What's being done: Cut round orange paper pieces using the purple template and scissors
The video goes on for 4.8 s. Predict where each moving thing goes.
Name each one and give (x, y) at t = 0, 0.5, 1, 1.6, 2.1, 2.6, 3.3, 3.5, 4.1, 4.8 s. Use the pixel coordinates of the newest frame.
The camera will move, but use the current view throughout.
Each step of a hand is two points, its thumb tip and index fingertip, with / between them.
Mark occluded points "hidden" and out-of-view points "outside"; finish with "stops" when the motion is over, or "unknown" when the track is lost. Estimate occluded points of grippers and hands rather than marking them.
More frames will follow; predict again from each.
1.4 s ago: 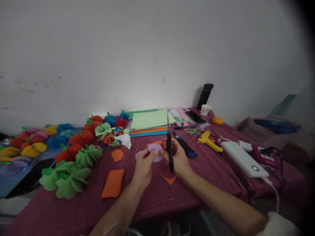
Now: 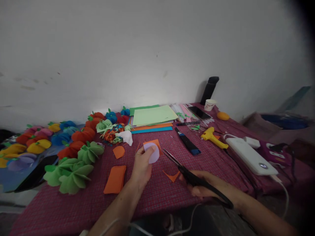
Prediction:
black-handled scissors: (190, 176) (178, 169) (171, 165) (170, 164) (172, 165) (176, 164) (185, 166) (186, 166) (185, 166) (188, 164)
purple paper template: (152, 153) (152, 153) (152, 154) (152, 154) (153, 155) (155, 156) (159, 158) (161, 160) (162, 161) (164, 163)
rounded orange paper piece: (153, 146) (153, 147) (153, 148) (153, 148) (154, 148) (156, 148) (160, 150) (161, 152) (161, 153) hidden
left hand: (155, 147)/(153, 146) (156, 148)/(154, 147) (156, 148)/(155, 147) (157, 148)/(155, 147) (157, 148)/(155, 149) (160, 150)/(158, 150) (164, 154)/(162, 154) (167, 156)/(165, 156) (168, 158)/(167, 157) (170, 161)/(168, 161)
right hand: (193, 193)/(187, 186) (177, 181)/(172, 176) (169, 175)/(166, 171) (168, 174)/(166, 171) (170, 175)/(168, 172) (176, 175)/(179, 176) (188, 179)/(188, 177) (188, 178)/(190, 177) (186, 177)/(184, 176) (192, 175)/(195, 176)

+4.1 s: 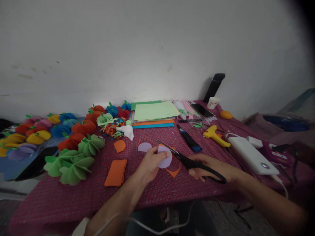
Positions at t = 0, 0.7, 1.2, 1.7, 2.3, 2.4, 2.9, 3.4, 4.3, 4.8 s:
black-handled scissors: (188, 163) (191, 160) (196, 159) (195, 158) (171, 149) (171, 153) (176, 157) stops
purple paper template: (164, 157) (166, 159) (167, 161) (167, 161) (154, 145) (152, 144) (152, 137) (153, 134) (158, 133) (157, 133)
curved orange paper scrap: hidden (180, 162) (181, 162) (181, 162) (164, 157) stops
left hand: (171, 153)/(170, 153) (173, 157)/(170, 157) (174, 159)/(172, 159) (173, 159)/(171, 159) (158, 140)/(155, 139) (155, 139)/(153, 138) (151, 137)/(149, 133) (153, 140)/(150, 131) (157, 142)/(156, 133) (157, 142)/(154, 132)
right hand: (189, 173)/(186, 172) (195, 171)/(198, 173) (198, 170)/(204, 171) (198, 168)/(203, 168) (176, 154)/(176, 149) (175, 156)/(176, 153) (153, 138)/(156, 140) (154, 136)/(153, 134) (157, 135)/(157, 132) (158, 132)/(157, 131)

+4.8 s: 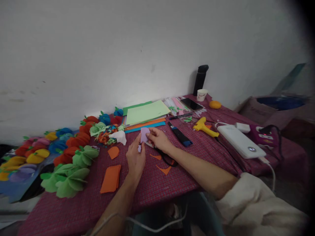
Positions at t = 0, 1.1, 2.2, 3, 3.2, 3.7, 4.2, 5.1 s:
purple paper template: (145, 135) (144, 138) (145, 139) (148, 138) (147, 140) (148, 140) (147, 141) (147, 142)
rounded orange paper piece: hidden hidden (142, 135) (114, 152) stops
left hand: (145, 143)/(142, 135) (143, 143)/(140, 139) (142, 142)/(144, 140) (111, 151)/(112, 150) (113, 152)/(114, 151) (111, 154)/(110, 149) (115, 183)/(106, 175) (115, 182)/(106, 176)
right hand: (146, 134)/(145, 133) (146, 139)/(143, 136) (144, 139)/(146, 141) (148, 137)/(149, 139) (147, 139)/(149, 140) (148, 138)/(150, 140) (148, 139)/(149, 140) (148, 141)/(149, 143)

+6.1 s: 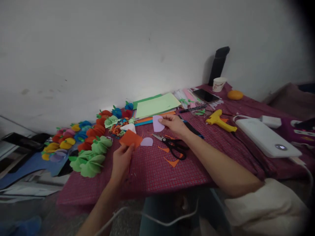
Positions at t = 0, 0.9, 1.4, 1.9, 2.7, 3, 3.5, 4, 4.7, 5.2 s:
purple paper template: (158, 123) (155, 135) (155, 136) (155, 136) (156, 137) (155, 137) (155, 137) (149, 132) stops
folded orange paper rectangle: (131, 140) (153, 132) (153, 133) (154, 134) (154, 134) (155, 133) (155, 134) (148, 129) (147, 129) (151, 128)
left hand: (134, 145)/(135, 146) (150, 137)/(155, 142) (150, 137)/(155, 141) (150, 135)/(154, 142) (152, 136)/(154, 143) (151, 136)/(153, 143) (155, 137)/(157, 139) (149, 133)/(152, 137) (148, 133)/(150, 136) (146, 132)/(150, 134)
right hand: (158, 121)/(158, 121) (155, 131)/(156, 133) (155, 131)/(156, 133) (155, 132)/(156, 134) (155, 133)/(156, 135) (155, 134)/(156, 126) (154, 135)/(154, 126) (155, 128)/(153, 126) (156, 129)/(152, 126) (153, 131)/(155, 124)

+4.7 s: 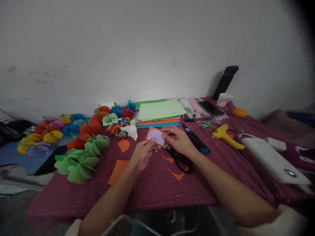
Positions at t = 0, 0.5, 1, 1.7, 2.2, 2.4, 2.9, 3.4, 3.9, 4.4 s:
left hand: (156, 139)/(157, 143) (154, 137)/(156, 140) (156, 140)/(158, 143) (149, 134)/(158, 140) (151, 135)/(158, 139) (151, 136)/(158, 139) (157, 141)/(160, 143) (154, 138)/(157, 139) (156, 139)/(160, 141) (156, 139)/(159, 142)
right hand: (164, 135)/(160, 132) (162, 137)/(163, 129) (161, 143)/(161, 134) (162, 142)/(162, 133) (162, 143)/(161, 134) (161, 143)/(161, 135) (161, 143)/(161, 135) (164, 135)/(163, 134) (163, 138)/(159, 135) (162, 139)/(162, 141)

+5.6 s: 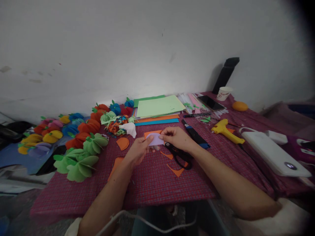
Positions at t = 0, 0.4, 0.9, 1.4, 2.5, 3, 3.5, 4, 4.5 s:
purple paper template: (156, 139) (156, 139) (155, 139) (155, 141) (140, 133) (144, 134) (145, 135) (140, 135) (136, 134)
folded orange paper rectangle: (154, 135) (154, 135) (154, 135) (154, 136) (139, 129) (142, 131) (143, 132) (138, 132) (133, 130)
left hand: (155, 137)/(159, 140) (155, 137)/(159, 140) (158, 140)/(159, 139) (158, 139)/(159, 137) (142, 130)/(141, 131) (145, 133)/(147, 133) (147, 133)/(150, 130) (141, 132)/(143, 131) (137, 130)/(136, 129)
right hand: (160, 136)/(161, 139) (160, 138)/(161, 128) (160, 139)/(161, 128) (160, 140)/(161, 130) (164, 143)/(161, 140) (146, 134)/(149, 137) (150, 134)/(153, 137) (154, 135)/(156, 136) (184, 159)/(174, 147)

